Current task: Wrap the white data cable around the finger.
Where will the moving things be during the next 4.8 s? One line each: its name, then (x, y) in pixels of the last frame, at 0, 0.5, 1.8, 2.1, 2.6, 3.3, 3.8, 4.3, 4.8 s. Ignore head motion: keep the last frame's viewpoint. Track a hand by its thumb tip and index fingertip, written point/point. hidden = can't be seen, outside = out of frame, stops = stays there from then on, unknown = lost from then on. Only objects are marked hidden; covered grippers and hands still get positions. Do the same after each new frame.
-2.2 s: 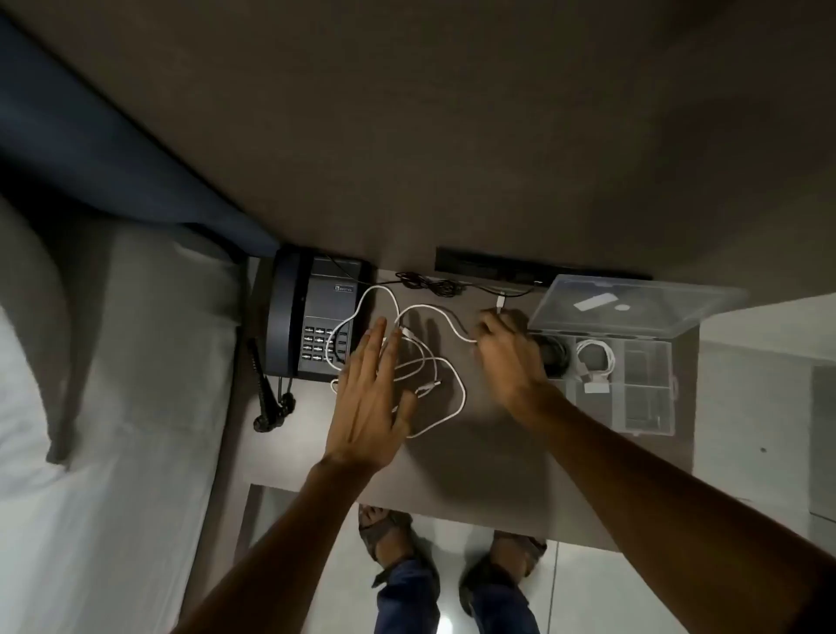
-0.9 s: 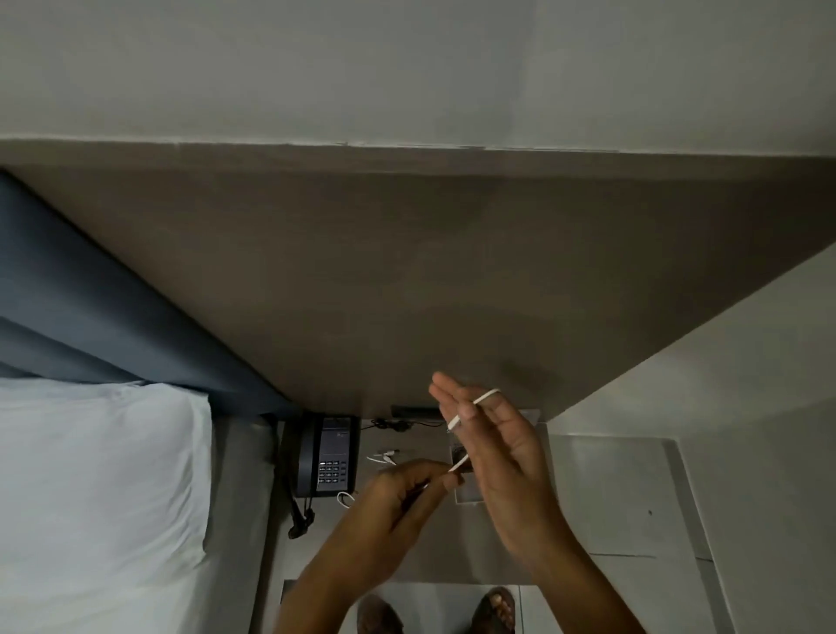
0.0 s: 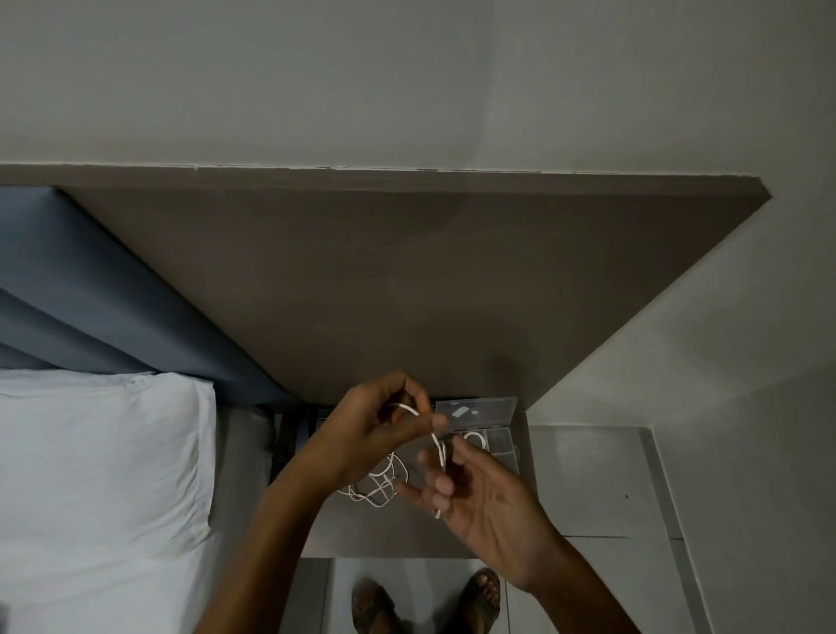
white data cable: (434, 435) (474, 409) (519, 415) (516, 430) (461, 469) (503, 427) (447, 493) (476, 447) (421, 549)
left hand: (442, 418)/(428, 415) (463, 457)/(458, 487) (478, 461)/(472, 497) (499, 491)/(489, 517) (484, 443)/(450, 445) (464, 500)/(467, 515) (455, 468)/(441, 456) (436, 492)/(440, 507) (423, 528)/(425, 526)
right hand: (447, 443)/(415, 454) (497, 380)/(460, 354) (554, 416)/(523, 369) (540, 443)/(506, 392) (499, 456)/(456, 492) (484, 445)/(461, 403) (464, 483)/(425, 532) (504, 425)/(456, 394) (422, 470)/(369, 499)

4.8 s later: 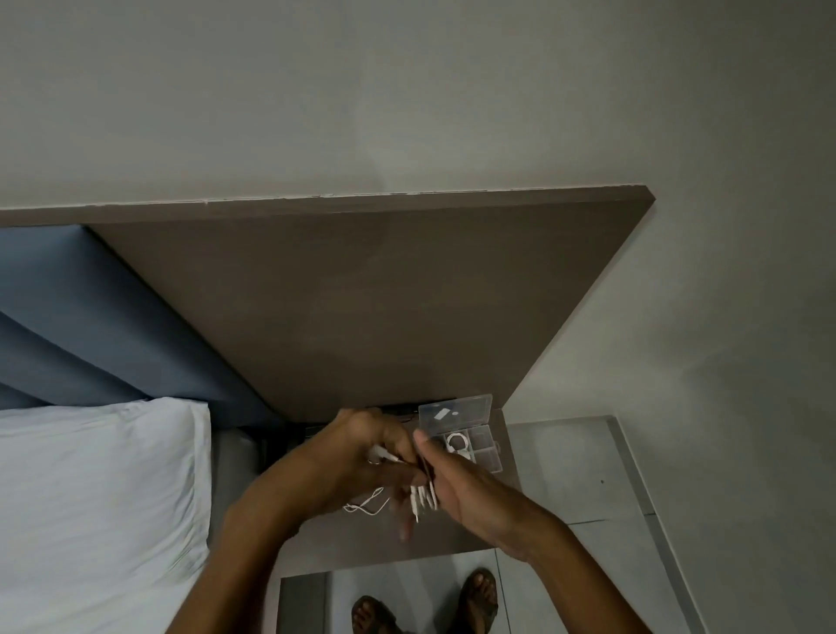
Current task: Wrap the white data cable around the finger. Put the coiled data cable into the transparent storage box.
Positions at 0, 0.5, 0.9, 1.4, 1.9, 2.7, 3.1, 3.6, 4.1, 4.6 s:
white data cable: (422, 492) (405, 487) (417, 500) (504, 444) (507, 454) (490, 455) (485, 461) (488, 461) (491, 452) (490, 444)
left hand: (422, 473)/(423, 473) (393, 455)/(406, 448) (406, 470)/(424, 455) (494, 434)/(497, 420) (491, 447)/(496, 436) (482, 444)/(484, 446) (478, 451)/(482, 458) (485, 449)/(480, 445) (485, 442)/(481, 442) (484, 434)/(479, 436)
right hand: (417, 427)/(374, 464) (415, 435)/(394, 511) (424, 453)/(428, 494) (504, 416)/(503, 441) (515, 442)/(503, 441) (496, 443)/(489, 438) (494, 452)/(494, 452) (492, 458)/(495, 458) (494, 450)/(496, 450) (497, 440)/(497, 439)

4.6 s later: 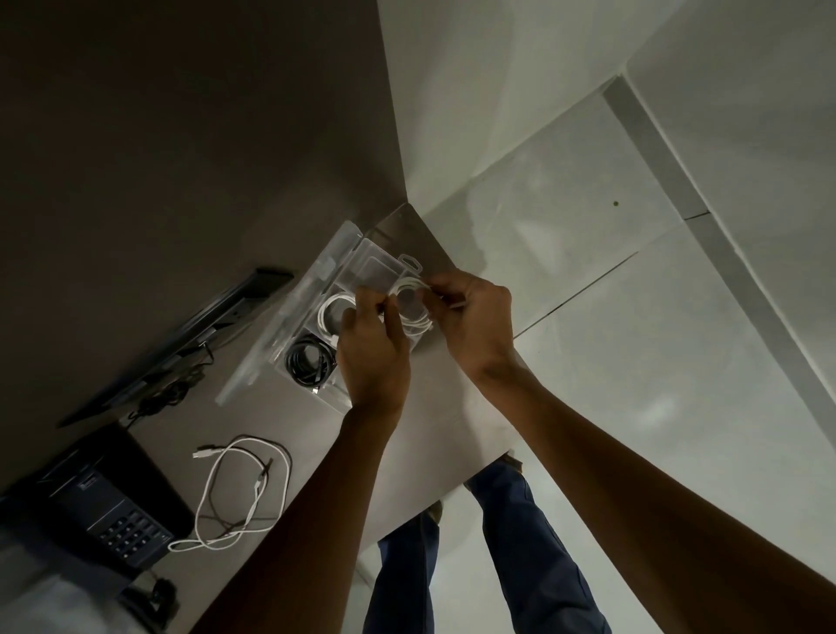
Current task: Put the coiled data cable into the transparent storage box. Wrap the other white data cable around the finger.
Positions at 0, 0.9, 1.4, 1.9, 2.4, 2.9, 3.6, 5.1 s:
white data cable: (411, 307) (416, 317) (418, 318) (426, 335) (426, 335) (430, 346) (429, 350) (423, 355)
white data cable: (235, 497) (235, 497) (235, 497) (235, 497) (235, 497) (235, 497) (235, 497) (200, 524)
transparent storage box with hinged lid: (344, 314) (344, 314) (344, 314) (365, 342) (363, 342) (358, 338) (334, 341) (334, 341)
left hand: (387, 297)/(380, 303) (401, 314)/(393, 308) (397, 315)/(389, 312) (407, 333)/(398, 327) (408, 336)/(395, 344) (385, 301)/(378, 308) (366, 356)/(360, 356) (223, 567)/(220, 545)
right hand: (421, 293)/(422, 285) (436, 309)/(441, 303) (419, 317)/(432, 293) (433, 330)/(451, 325) (441, 328)/(450, 328) (449, 330)/(461, 331) (425, 352)/(446, 323) (234, 538)/(232, 521)

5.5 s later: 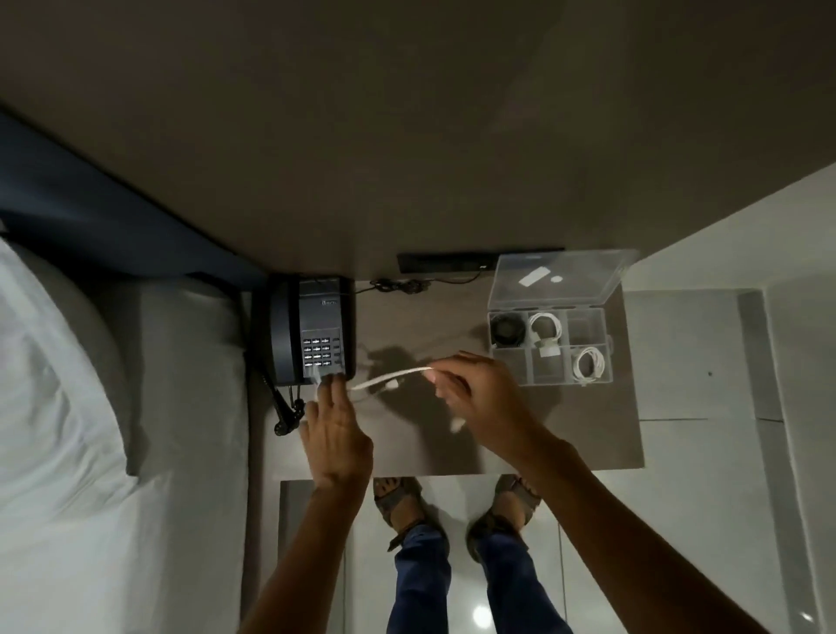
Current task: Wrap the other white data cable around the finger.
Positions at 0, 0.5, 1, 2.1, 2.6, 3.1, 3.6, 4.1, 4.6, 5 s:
white data cable: (408, 373) (549, 349) hidden hidden hidden hidden hidden hidden hidden hidden
left hand: (346, 430)/(341, 376) (466, 365)/(482, 342) unknown
right hand: (434, 374)/(428, 372) (505, 349)/(486, 408) unknown

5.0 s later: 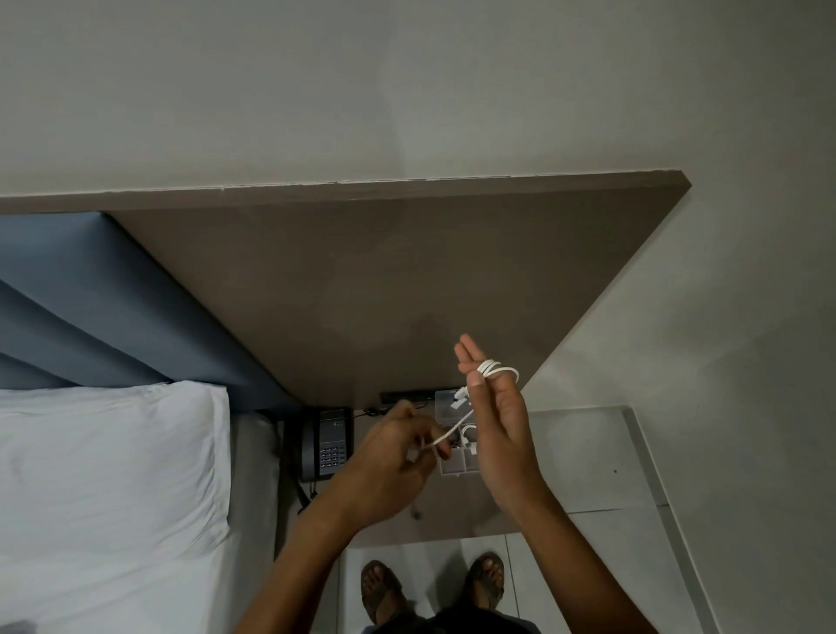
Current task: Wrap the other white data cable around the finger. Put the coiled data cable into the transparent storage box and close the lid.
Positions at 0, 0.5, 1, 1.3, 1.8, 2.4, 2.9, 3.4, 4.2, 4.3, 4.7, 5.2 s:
white data cable: (486, 375) (484, 384) (443, 458) (437, 433) (473, 410) (437, 476) (416, 498) (441, 496) (501, 447) (502, 440) (499, 429) (498, 430)
left hand: (428, 446)/(449, 448) (453, 407)/(446, 428) (387, 328)/(390, 332) (398, 372)/(400, 385) (446, 448)/(451, 467) (436, 442)/(439, 444) (411, 457)/(441, 459) (428, 477)/(441, 462) (494, 438)/(497, 440) (494, 430)/(498, 434) (495, 419)/(494, 420) (495, 422)/(493, 422)
right hand: (474, 376)/(464, 347) (466, 396)/(449, 392) (445, 433)/(419, 478) (458, 411)/(443, 435) (479, 396)/(451, 378) (440, 442)/(422, 500) (422, 457)/(440, 504) (453, 458)/(437, 490) (515, 447)/(514, 441) (514, 441)/(514, 435) (511, 427)/(510, 426) (508, 429)/(509, 428)

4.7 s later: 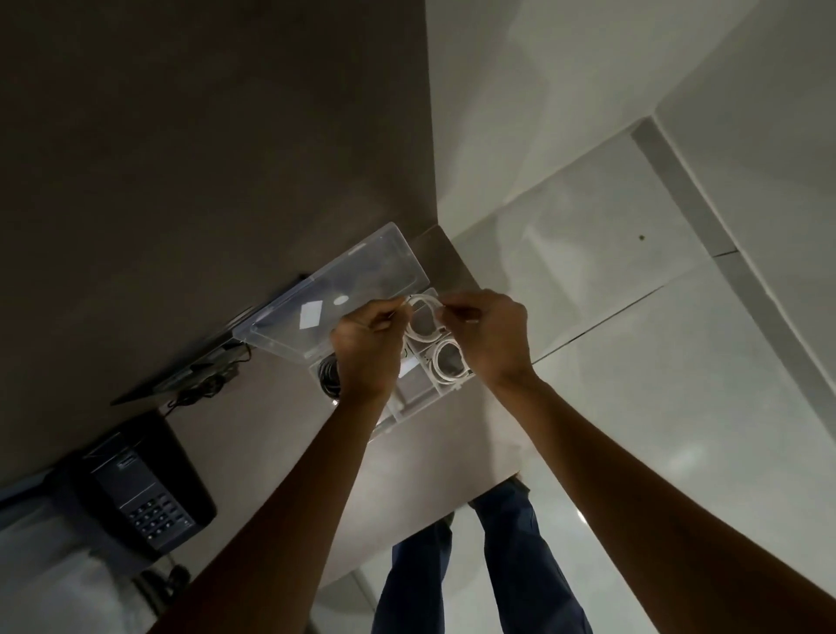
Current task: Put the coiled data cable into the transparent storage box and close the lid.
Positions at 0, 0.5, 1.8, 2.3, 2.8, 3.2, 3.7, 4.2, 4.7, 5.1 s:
transparent storage box with hinged lid: (372, 333) (372, 333) (372, 333) (372, 333) (372, 333) (372, 333) (372, 333) (385, 356) (392, 364) (393, 366)
left hand: (404, 308)/(405, 308) (409, 309)/(407, 308) (421, 318)/(411, 309) (424, 321)/(418, 307) (420, 325)/(409, 315) (430, 336)/(407, 316) (409, 327)/(398, 311) (364, 339)/(362, 328) (403, 416)/(414, 379) (390, 431)/(372, 373)
right hand: (442, 308)/(442, 303) (442, 308)/(446, 302) (437, 312)/(445, 303) (442, 314)/(452, 306) (438, 312)/(449, 300) (447, 326)/(451, 307) (432, 324)/(447, 301) (466, 321)/(464, 315) (451, 373)/(456, 320) (448, 394)/(435, 342)

